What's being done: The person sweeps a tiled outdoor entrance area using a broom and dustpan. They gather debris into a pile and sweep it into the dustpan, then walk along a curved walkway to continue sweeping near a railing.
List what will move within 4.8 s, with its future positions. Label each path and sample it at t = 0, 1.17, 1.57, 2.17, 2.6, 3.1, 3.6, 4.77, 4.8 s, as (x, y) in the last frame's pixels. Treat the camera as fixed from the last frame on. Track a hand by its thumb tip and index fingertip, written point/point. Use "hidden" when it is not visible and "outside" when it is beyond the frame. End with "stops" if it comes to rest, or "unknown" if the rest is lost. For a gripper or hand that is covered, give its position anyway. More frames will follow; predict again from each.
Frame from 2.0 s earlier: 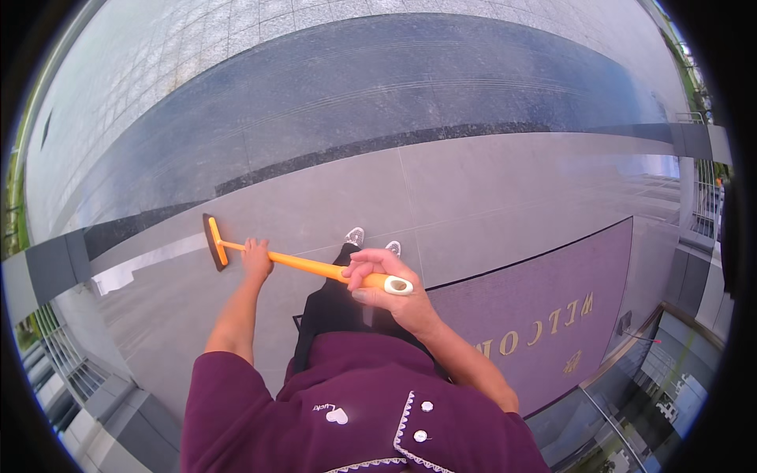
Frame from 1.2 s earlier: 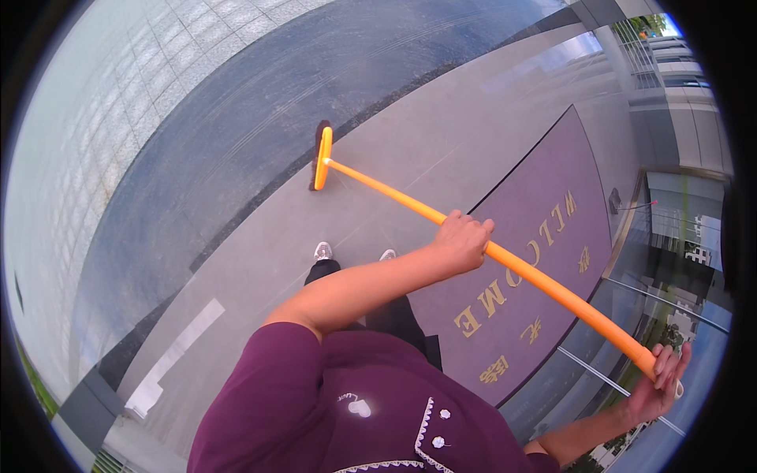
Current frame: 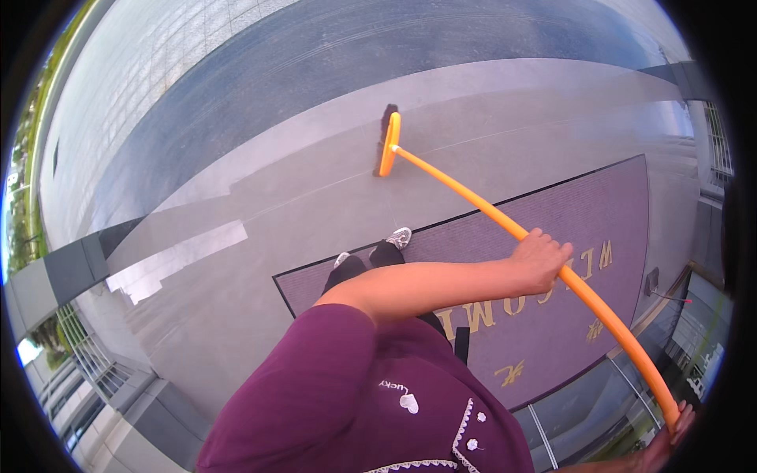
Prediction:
orange broom with dark bristles: (509, 225) (468, 144) (343, 94) (578, 77) (414, 14) outside outside (629, 23) (626, 3)
left hand: (546, 268)/(551, 258) (437, 159)/(445, 149) (313, 126)/(318, 124) (566, 70)/(569, 66) (361, 51)/(363, 50) (535, 4)/(541, 6) outside (632, 26)/(636, 29) (625, 23)/(629, 25)
right hand: (677, 395)/(684, 375) (686, 331)/(693, 289) (451, 51)/(452, 44) unknown

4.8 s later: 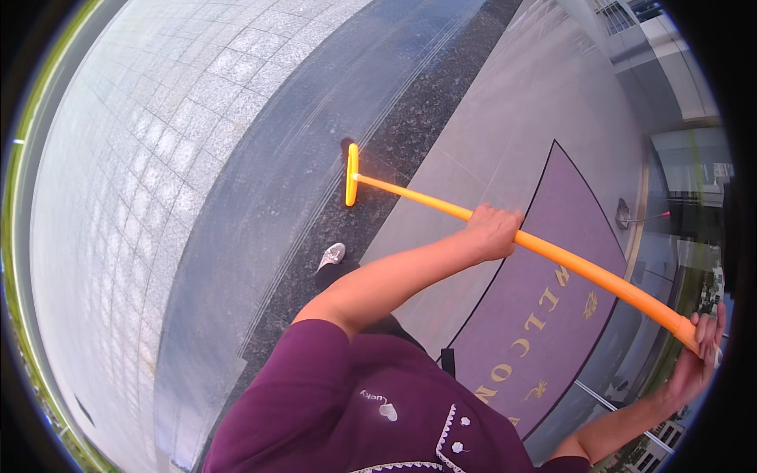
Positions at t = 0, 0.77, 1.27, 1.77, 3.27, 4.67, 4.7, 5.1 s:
orange broom with dark bristles: (497, 227) (564, 135) (541, 346) (386, 339) (473, 170) (586, 256) (593, 250) (600, 252)
left hand: (499, 234)/(506, 228) (545, 161)/(551, 157) (547, 361)/(552, 354) (463, 362)/(474, 358) (560, 110)/(558, 110) (672, 251)/(658, 236) (677, 253)/(663, 234) (702, 189)/(695, 188)
right hand: (698, 323)/(701, 303) (722, 276)/(721, 249) (480, 362)/(467, 339) (358, 374)/(354, 368) (428, 210)/(427, 209) (546, 238)/(544, 239) (554, 228)/(551, 228) (554, 245)/(550, 240)

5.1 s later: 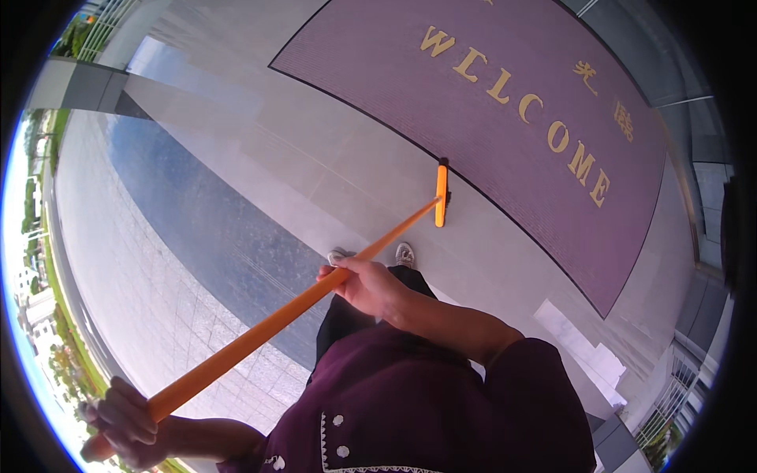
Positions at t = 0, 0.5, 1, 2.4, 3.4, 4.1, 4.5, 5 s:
orange broom with dark bristles: (310, 296) (335, 283) (146, 258) (135, 130) (98, 159) (162, 136) (119, 73) (115, 100)
left hand: (113, 439)/(104, 407) (247, 298)/(247, 283) (96, 401)/(89, 395) (26, 218)/(33, 214) (27, 227)/(40, 219) (100, 120)/(102, 117) (64, 85)/(64, 86) (60, 102)/(57, 106)
right hand: (340, 260)/(335, 265) (396, 259)/(395, 260) (189, 231)/(188, 234) (164, 146)/(164, 149) (137, 160)/(136, 161) (229, 134)/(231, 135) (149, 85)/(150, 85) (159, 107)/(161, 109)

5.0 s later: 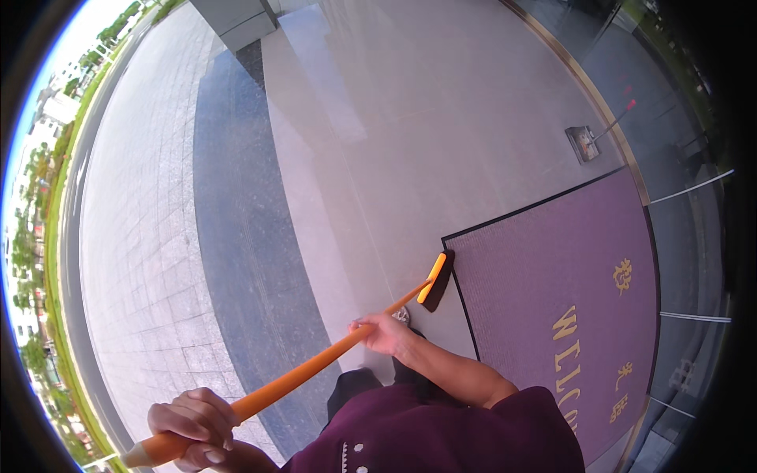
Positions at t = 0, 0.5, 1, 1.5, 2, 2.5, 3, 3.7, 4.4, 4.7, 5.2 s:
orange broom with dark bristles: (331, 352) (360, 257) (420, 324) (416, 421) (408, 318) (445, 153) (366, 286) (331, 153) (324, 139) (371, 45) (271, 179)
left hand: (234, 454)/(202, 433) (296, 446)/(252, 419) (372, 447)/(359, 436) outside (396, 455)/(379, 450) (403, 386)/(385, 375) (359, 375)/(341, 363) (301, 334)/(289, 322) (291, 273)/(280, 264) (276, 229)/(267, 221) (245, 220)/(236, 210)
right hand: (360, 319)/(359, 320) (345, 219)/(343, 221) (409, 325)/(413, 333) (411, 438)/(406, 433) (411, 327)/(403, 321) (452, 161)/(436, 156) (357, 300)/(350, 298) (346, 148)/(336, 146) (326, 134)/(323, 140) (377, 42)/(371, 44) (263, 186)/(263, 192)

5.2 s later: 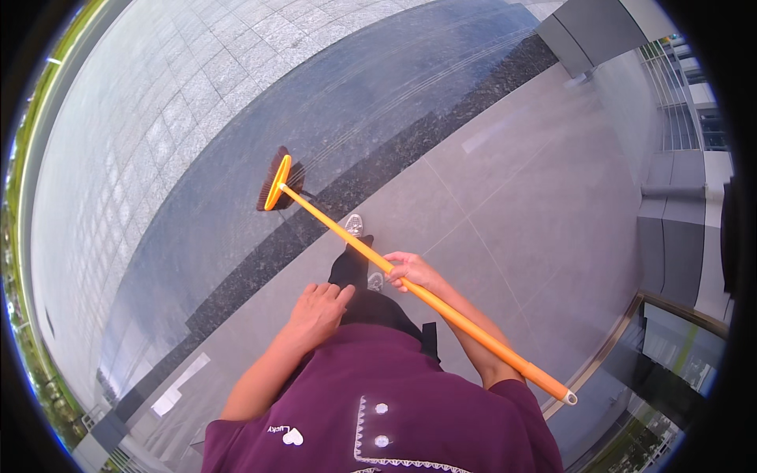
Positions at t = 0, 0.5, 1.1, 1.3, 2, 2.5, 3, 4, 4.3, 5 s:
orange broom with dark bristles: (400, 277) (553, 297) (453, 200) (483, 200) (579, 217) (562, 176) (622, 180) (650, 191) (598, 115) (649, 134)
left hand: (342, 312)/(349, 291) (331, 232)/(340, 211) (368, 193)/(378, 174) (384, 186)/(393, 168) (483, 170)/(493, 157) (491, 109)/(497, 100) (508, 88)/(514, 84) (568, 103)/(569, 99) (569, 87)/(570, 82) (559, 50)/(560, 47)
right hand: (390, 276)/(382, 261) (547, 299)/(547, 286) (452, 202)/(443, 191) (483, 202)/(475, 192) (585, 228)/(577, 216) (567, 178)/(558, 175) (624, 182)/(617, 177) (652, 193)/(648, 189) (602, 116)/(593, 113) (648, 133)/(645, 133)

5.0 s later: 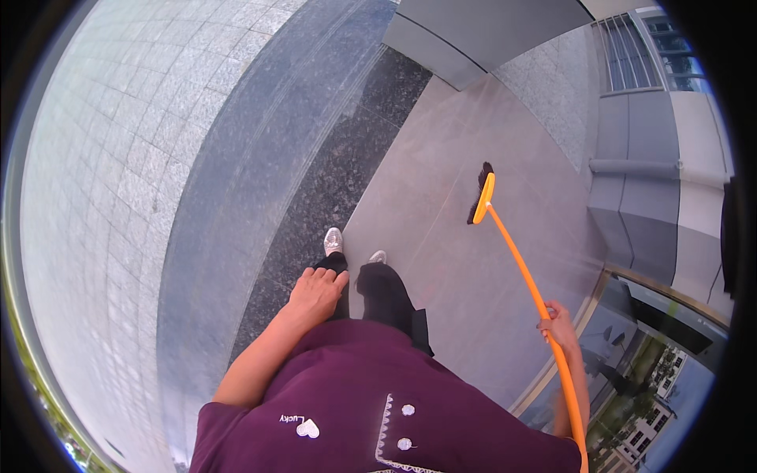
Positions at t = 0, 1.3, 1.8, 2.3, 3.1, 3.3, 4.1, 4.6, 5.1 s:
orange broom with dark bristles: (545, 317) (561, 199) (500, 134) (561, 223) (344, 370) (422, 318) (629, 234) (487, 299) (580, 360)
left hand: (335, 295)/(342, 276) (429, 169)/(436, 156) (416, 60)/(422, 53) (452, 81)/(462, 81) (554, 313)/(567, 338) (552, 330)/(548, 344) (717, 179)/(717, 180) (572, 305)/(564, 311) (637, 380)/(635, 382)
right hand: (539, 326)/(542, 305) (564, 206)/(556, 194) (497, 126)/(488, 124) (559, 214)/(557, 212) (359, 345)/(356, 346) (357, 296)/(355, 296) (604, 212)/(602, 209) (427, 295)/(423, 292) (553, 334)/(553, 331)

